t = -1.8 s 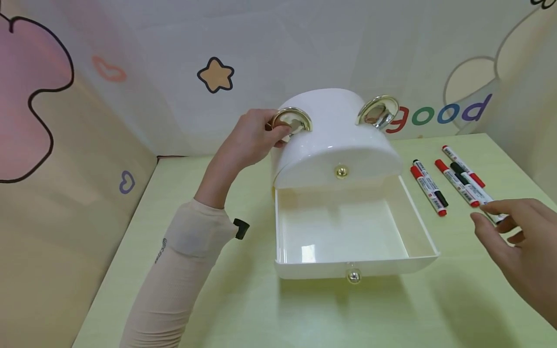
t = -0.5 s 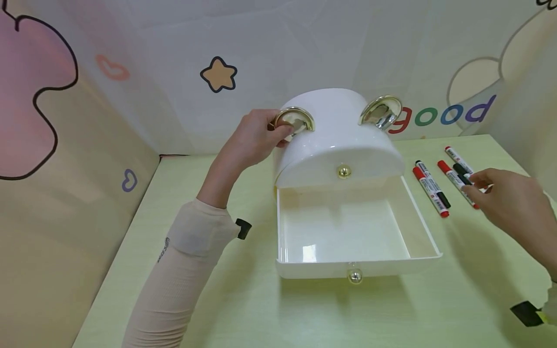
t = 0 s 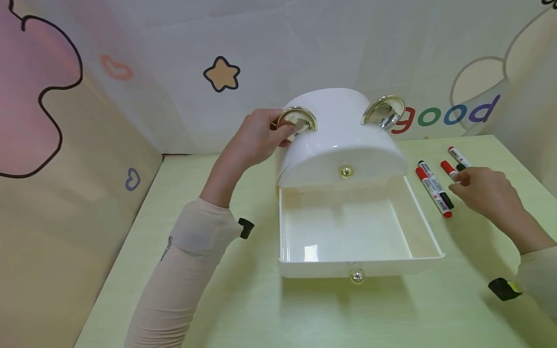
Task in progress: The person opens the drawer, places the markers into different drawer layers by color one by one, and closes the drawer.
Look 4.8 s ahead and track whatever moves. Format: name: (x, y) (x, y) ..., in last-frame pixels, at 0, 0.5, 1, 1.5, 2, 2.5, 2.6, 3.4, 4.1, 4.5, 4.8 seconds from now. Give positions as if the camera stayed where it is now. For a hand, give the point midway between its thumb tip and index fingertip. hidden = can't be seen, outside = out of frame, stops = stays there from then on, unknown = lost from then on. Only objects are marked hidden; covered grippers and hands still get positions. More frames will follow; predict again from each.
slim black-capped white marker: (436, 184) (436, 184) (436, 184) (436, 184) (444, 178) (451, 178) (451, 180) (466, 183) hidden hidden hidden
right hand: (446, 185) (437, 186) (434, 188) (433, 191) (437, 188) (444, 187) (446, 187) (460, 191) unknown

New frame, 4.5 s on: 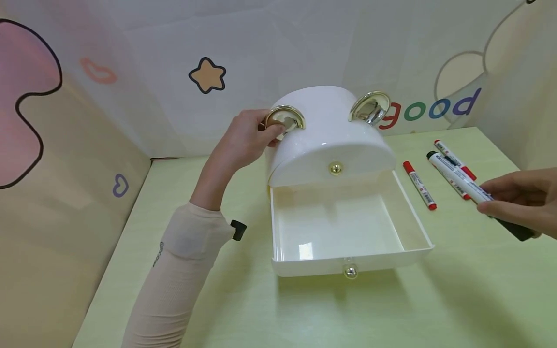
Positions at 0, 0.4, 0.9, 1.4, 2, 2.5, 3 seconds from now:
slim black-capped white marker: hidden hidden (459, 214) (435, 214) (412, 204) (397, 200) (360, 217)

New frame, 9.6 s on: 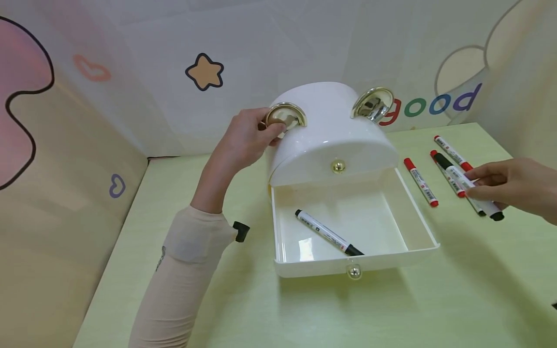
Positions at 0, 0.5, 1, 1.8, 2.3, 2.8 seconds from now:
black-capped white marker: hidden (467, 193) (448, 198) (416, 205) (358, 221) (358, 221)

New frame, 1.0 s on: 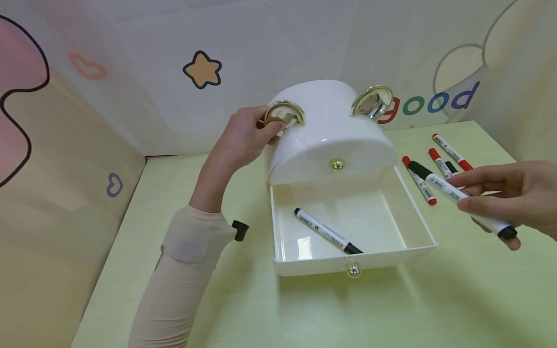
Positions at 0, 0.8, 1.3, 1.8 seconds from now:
black-capped white marker: (446, 196) (415, 203) (357, 220) (357, 220)

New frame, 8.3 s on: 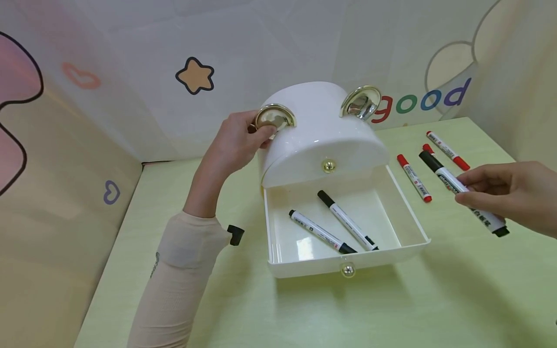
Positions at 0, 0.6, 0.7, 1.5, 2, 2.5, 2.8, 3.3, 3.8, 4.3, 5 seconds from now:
thick black-capped white marker: (463, 193) (456, 203) (452, 204) (418, 210) (401, 203) (362, 218) stops
right hand: (448, 190) (437, 199) (434, 200) (405, 208) (389, 203) (386, 199) (393, 204) (394, 230) (377, 256) (361, 272) (347, 268)

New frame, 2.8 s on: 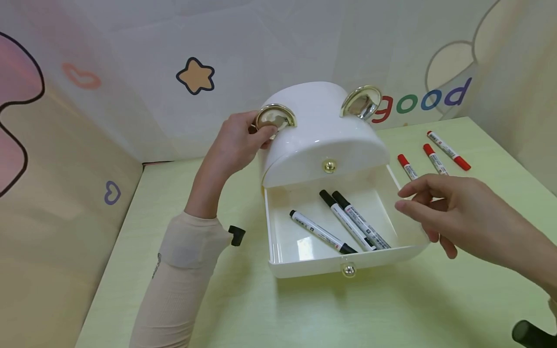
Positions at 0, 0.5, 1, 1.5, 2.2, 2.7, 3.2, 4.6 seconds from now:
white drawer with gold knob: (341, 223) (341, 223) (341, 223) (341, 223) (341, 223) (341, 221) (338, 212) (330, 190)
right hand: (394, 204) (395, 230) (378, 256) (362, 272) (348, 268) (344, 268) (341, 256) (332, 213)

